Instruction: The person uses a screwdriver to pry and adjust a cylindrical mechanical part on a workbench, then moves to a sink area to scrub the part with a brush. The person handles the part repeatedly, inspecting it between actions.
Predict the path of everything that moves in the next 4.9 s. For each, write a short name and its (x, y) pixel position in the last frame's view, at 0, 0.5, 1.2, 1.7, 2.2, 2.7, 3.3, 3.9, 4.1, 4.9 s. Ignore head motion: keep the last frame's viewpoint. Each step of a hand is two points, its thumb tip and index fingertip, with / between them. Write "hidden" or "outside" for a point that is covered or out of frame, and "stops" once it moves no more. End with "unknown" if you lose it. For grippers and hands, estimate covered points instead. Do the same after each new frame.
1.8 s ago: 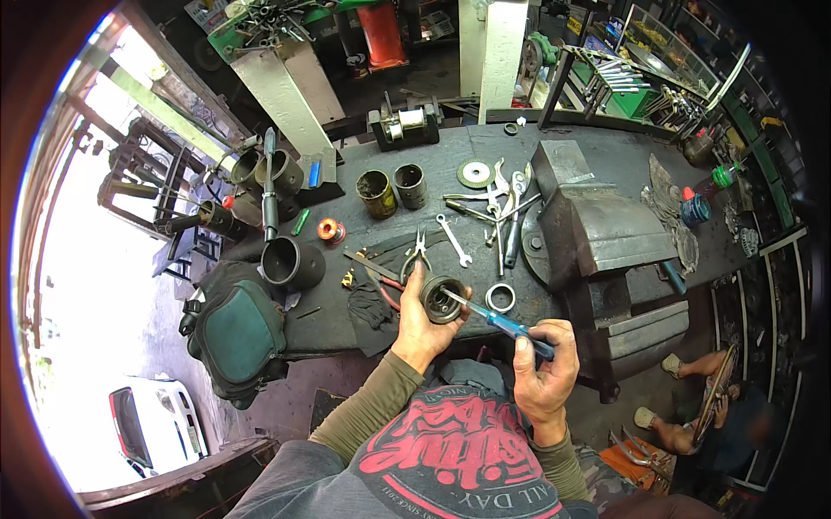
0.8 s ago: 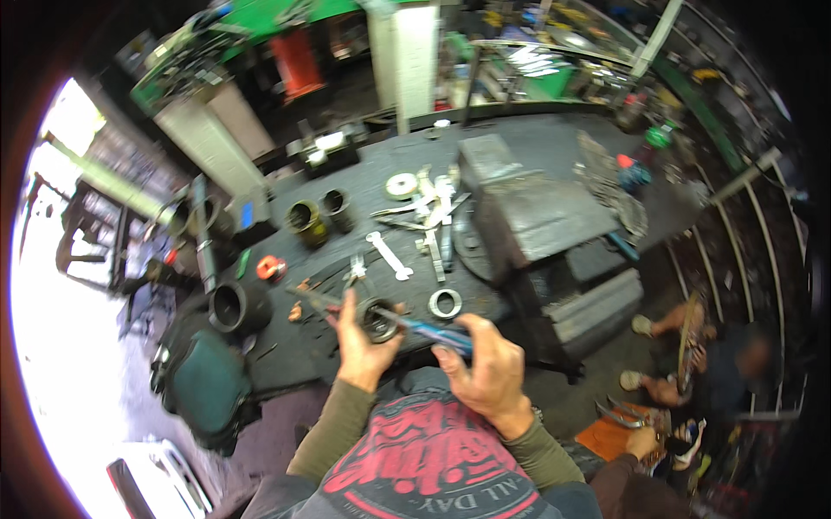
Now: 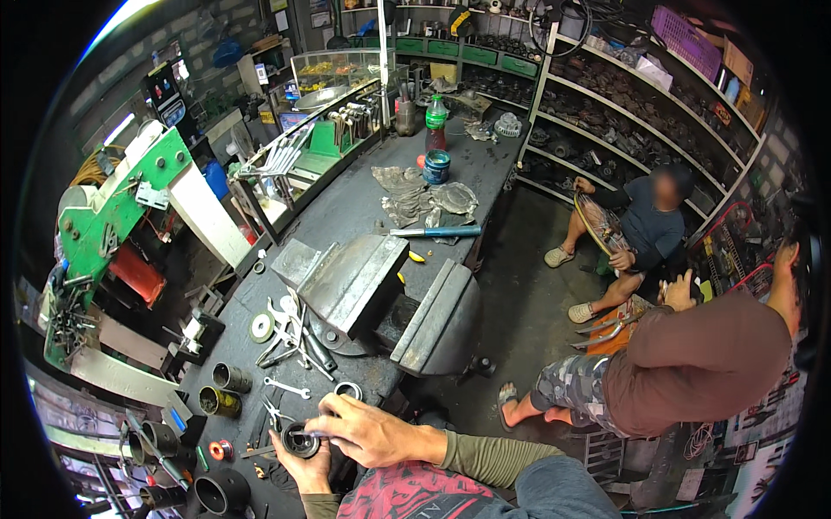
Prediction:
blue-handled screwdriver: (313, 434) (313, 431) (333, 367) stops
round grooved metal pulley: (301, 440) (300, 441) (310, 453) (316, 456) (322, 441) (326, 433) (361, 410) (363, 413) (359, 414) (351, 422)
dark cylindrical starter solenoid: hidden hidden hidden hidden hidden hidden (279, 447) (281, 443) (278, 436) (273, 430)
left hand: (267, 429)/(287, 422) (266, 436)/(289, 426) (277, 456)/(298, 440) (284, 457)/(307, 442) (293, 437)/(316, 419) (296, 433)/(322, 411) (312, 434)/(294, 441) (316, 436)/(285, 433) (315, 431)/(284, 426) (306, 425)/(277, 422)
right hand: (328, 447)/(313, 418) (333, 438)/(313, 419) (362, 376)/(352, 365) (353, 399)/(343, 375) (334, 458)/(304, 425) (337, 450)/(308, 411) (365, 428)/(349, 388) (368, 431)/(351, 392) (364, 431)/(347, 394) (359, 438)/(337, 400)

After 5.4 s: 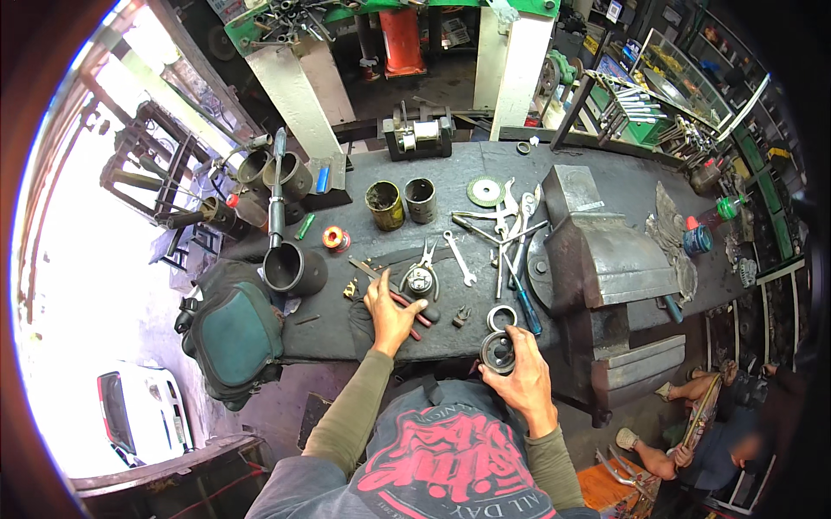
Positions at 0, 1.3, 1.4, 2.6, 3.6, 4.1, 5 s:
round grooved metal pulley: (500, 352) (485, 384) (490, 388) (631, 473) (692, 434) (693, 444) (686, 451)
left hand: (423, 303)/(392, 274) (489, 372)/(491, 367) (495, 378)/(497, 372) (644, 463)/(635, 472) (696, 433)/(698, 427) (695, 442)/(701, 434) (682, 457)/(694, 450)
right hand: (486, 368)/(510, 326) (488, 392)/(501, 374) (491, 396)/(504, 378) (629, 479)/(631, 472) (687, 440)/(690, 434) (688, 446)/(690, 440) (685, 452)/(684, 446)

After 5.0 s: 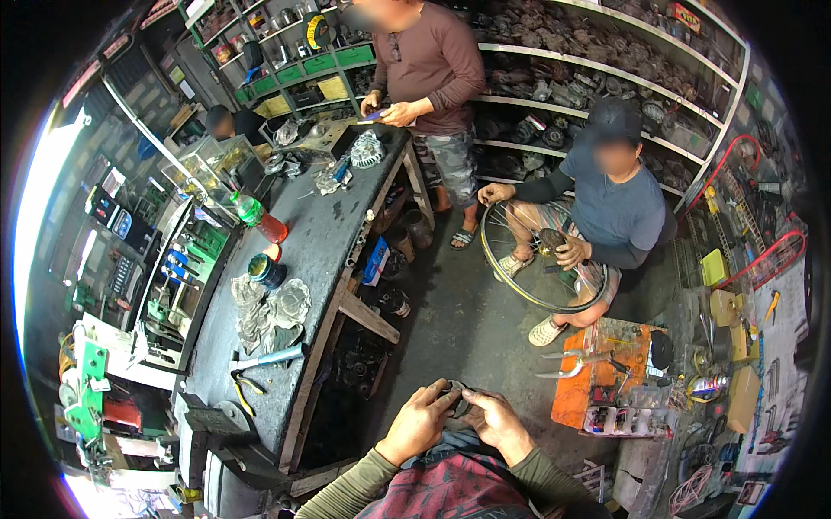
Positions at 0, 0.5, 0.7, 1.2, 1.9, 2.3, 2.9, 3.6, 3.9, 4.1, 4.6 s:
round grooved metal pulley: (456, 400) (476, 409) (470, 399) (449, 392) (429, 337) (437, 264) (454, 208) (432, 165) (425, 137) (412, 113) (402, 105)
left hand: (452, 416)/(458, 390) (466, 422)/(475, 383) (465, 417)/(455, 370) (439, 411)/(429, 375) (379, 328)/(379, 310) (402, 249)/(401, 241) (417, 170)/(417, 170) (383, 128)/(386, 130) (378, 129)/(381, 132) (368, 124)/(370, 126) (386, 108)/(386, 112)
right hand: (468, 393)/(457, 391) (483, 401)/(474, 396) (486, 396)/(476, 390) (464, 385)/(453, 380) (434, 332)/(431, 330) (442, 266)/(438, 264) (458, 207)/(454, 207) (434, 164)/(432, 167) (427, 132)/(426, 136) (415, 107)/(415, 110) (402, 99)/(403, 102)

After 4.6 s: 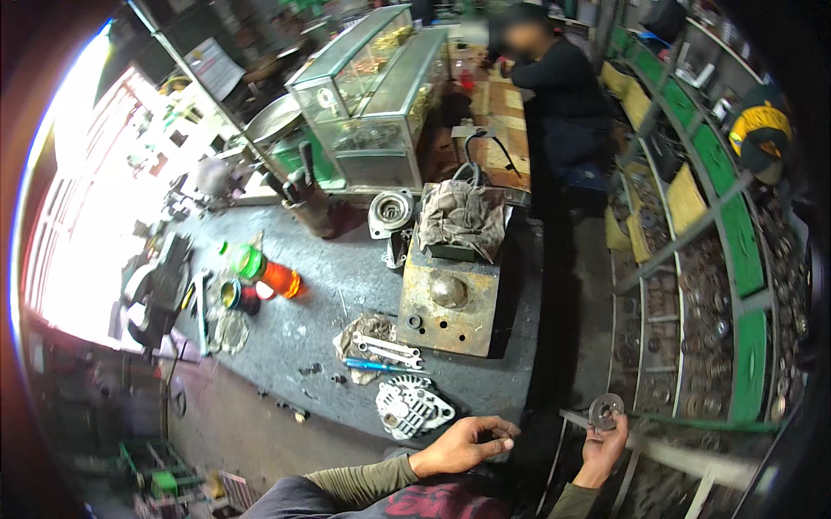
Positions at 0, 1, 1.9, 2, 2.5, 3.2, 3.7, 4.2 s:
round grooved metal pulley: (606, 411) (639, 414) (660, 370) (665, 372) (664, 397) (660, 404) (667, 383) (680, 386)
grey cylindrical starter solenoid: hidden hidden hidden hidden hidden hidden (784, 330) (719, 345)
left hand: (511, 443)/(517, 435) (709, 342)/(709, 336) (801, 275)/(810, 269) unknown
right hand: (618, 413)/(615, 410) (638, 424)/(643, 411) (660, 369)/(659, 368) (665, 378)/(665, 374) (670, 402)/(668, 396) (672, 413)/(660, 406) (668, 392)/(669, 390) (684, 391)/(684, 393)

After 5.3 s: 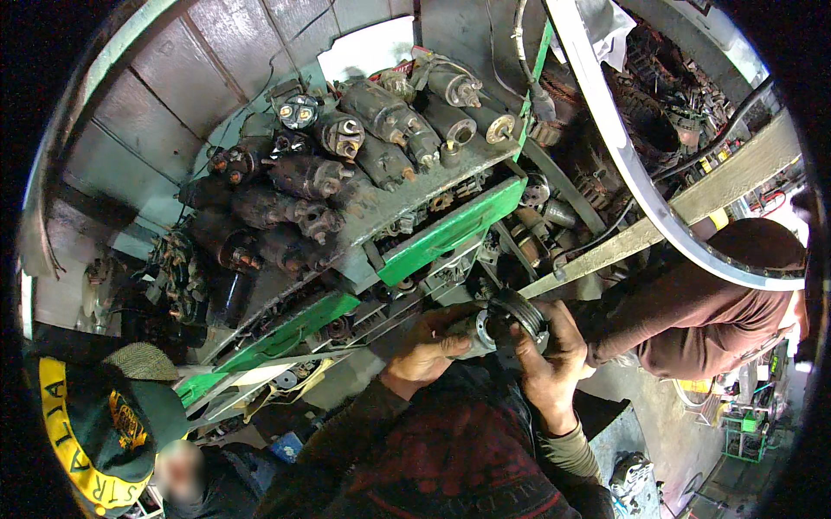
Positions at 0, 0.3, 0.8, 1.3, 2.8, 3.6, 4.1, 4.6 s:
round grooved metal pulley: (517, 322) (513, 315) (492, 307) (487, 296) (477, 330) (480, 332) (474, 336) (482, 342)
grey cylindrical starter solenoid: (470, 333) (469, 329) (460, 322) (457, 317) hidden hidden hidden hidden
left hand: (465, 342)/(481, 306) (474, 334)/(483, 300) (472, 323)/(477, 300) (470, 311)/(473, 295) (437, 338)/(471, 301) (436, 347)/(470, 300) (425, 350)/(473, 300) (436, 355)/(483, 298)
right hand: (516, 334)/(525, 310) (509, 330)/(519, 305) (488, 327)/(502, 301) (482, 321)/(496, 294) (501, 344)/(500, 319) (487, 374)/(496, 299) (486, 375)/(489, 308) (510, 355)/(503, 332)

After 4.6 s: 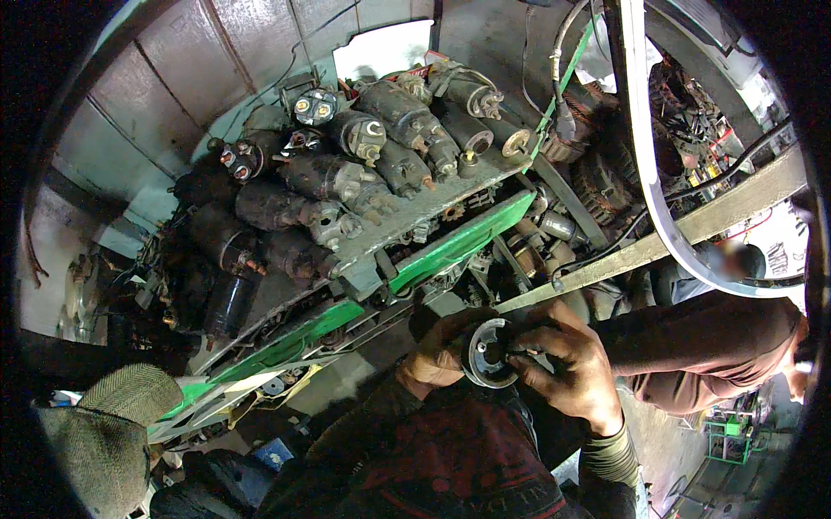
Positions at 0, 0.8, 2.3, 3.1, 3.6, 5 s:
round grooved metal pulley: (492, 353) (477, 351) (586, 392) (582, 408) (611, 434) (595, 482)
left hand: (447, 365)/(490, 309) (439, 335)/(487, 327) (605, 378)/(611, 391) (601, 389)/(604, 408) (607, 401)/(602, 415) (607, 459)/(594, 476)
right hand: (521, 365)/(516, 343) (509, 379)/(521, 363) (640, 448)/(633, 438) (607, 497)/(609, 484) (614, 465)/(619, 458) (594, 496)/(591, 502)

